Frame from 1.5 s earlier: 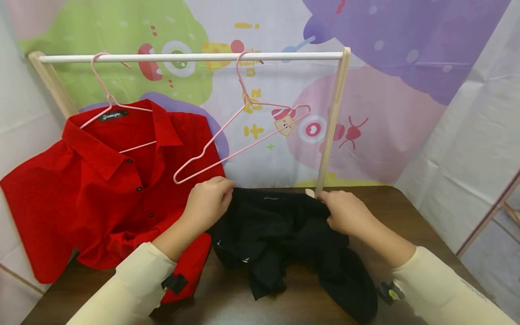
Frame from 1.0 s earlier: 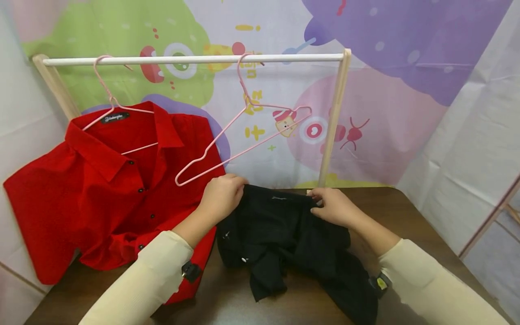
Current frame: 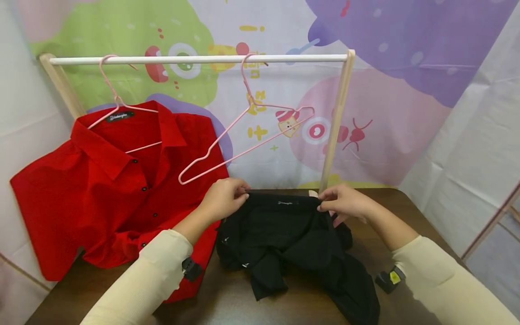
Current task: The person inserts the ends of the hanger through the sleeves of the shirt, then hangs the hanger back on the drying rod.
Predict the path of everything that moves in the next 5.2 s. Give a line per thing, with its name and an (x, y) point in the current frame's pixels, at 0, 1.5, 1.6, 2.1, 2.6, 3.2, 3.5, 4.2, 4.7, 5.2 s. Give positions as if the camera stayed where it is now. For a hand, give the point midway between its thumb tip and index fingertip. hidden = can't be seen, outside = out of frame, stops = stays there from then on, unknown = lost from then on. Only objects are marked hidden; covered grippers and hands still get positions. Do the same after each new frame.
pink wire hanger: (255, 116) (255, 116) (255, 116) (254, 116) (252, 112) (252, 114) (247, 122) (229, 146) (223, 172) (238, 192)
left hand: (247, 192) (209, 149) (212, 149) (216, 148) (211, 145) (205, 143) (201, 149) (182, 167) (170, 182) (177, 187)
right hand: (312, 202) (312, 212) (312, 212) (312, 214) (312, 215) (312, 216) (312, 216) (312, 211) stops

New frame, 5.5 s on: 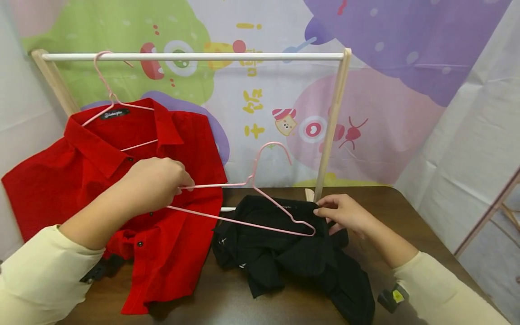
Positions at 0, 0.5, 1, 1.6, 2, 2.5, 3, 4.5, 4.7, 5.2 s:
pink wire hanger: (249, 198) (266, 205) (280, 204) (284, 202) (285, 201) (286, 203) (289, 206) (299, 205) (300, 205) (305, 205)
black button-up shirt: (288, 248) (289, 246) (290, 245) (292, 244) (293, 243) (294, 243) (295, 245) (296, 240) stops
left hand: (187, 191) (209, 203) (225, 209) (233, 208) (238, 210) (237, 212) (239, 213) (228, 215) (233, 219) (222, 221)
right hand: (309, 207) (307, 201) (303, 199) (302, 197) (301, 196) (304, 196) (303, 200) (306, 197) (307, 197) (311, 197)

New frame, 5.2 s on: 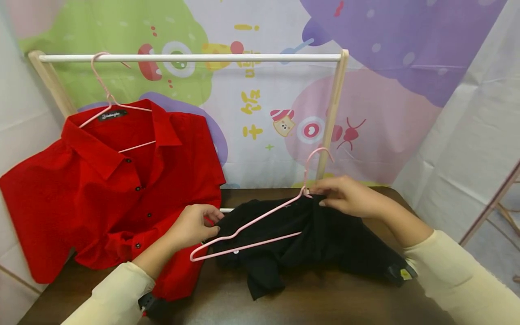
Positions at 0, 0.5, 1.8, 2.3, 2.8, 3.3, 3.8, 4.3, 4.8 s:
pink wire hanger: (303, 206) (303, 201) (291, 206) (290, 199) (295, 190) (294, 190) (287, 192) (285, 193) (295, 188)
black button-up shirt: (295, 242) (293, 240) (284, 243) (285, 243) (282, 237) (278, 238) (275, 237) (275, 237) (279, 234)
left hand: (221, 222) (212, 225) (208, 207) (233, 220) (255, 234) (238, 192) (244, 186) (252, 182) (253, 184)
right hand: (309, 198) (311, 196) (304, 198) (304, 193) (309, 185) (308, 185) (305, 186) (300, 188) (309, 185)

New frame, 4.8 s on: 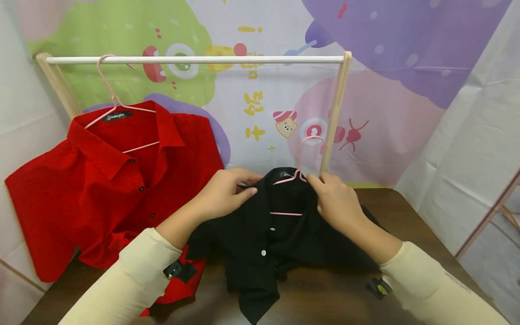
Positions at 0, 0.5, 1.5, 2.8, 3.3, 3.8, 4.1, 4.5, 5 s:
pink wire hanger: (297, 189) (311, 182) (319, 176) (295, 181) (284, 184) (271, 184) (260, 185) (237, 180) (215, 169)
black button-up shirt: (281, 235) (284, 230) (289, 227) (282, 231) (279, 231) (273, 231) (267, 231) (251, 229) (235, 224)
left hand: (256, 185) (217, 185) (212, 212) (251, 184) (241, 187) (227, 188) (216, 189) (196, 186) (174, 178)
right hand: (311, 185) (323, 179) (332, 176) (311, 174) (309, 179) (314, 178) (323, 172) (333, 162) (332, 158)

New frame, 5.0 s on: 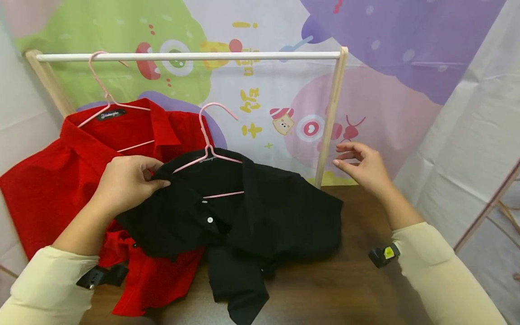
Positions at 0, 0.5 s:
pink wire hanger: (211, 168) (191, 156)
black button-up shirt: (232, 223) (214, 217)
left hand: (170, 177) (148, 166)
right hand: (329, 156) (324, 146)

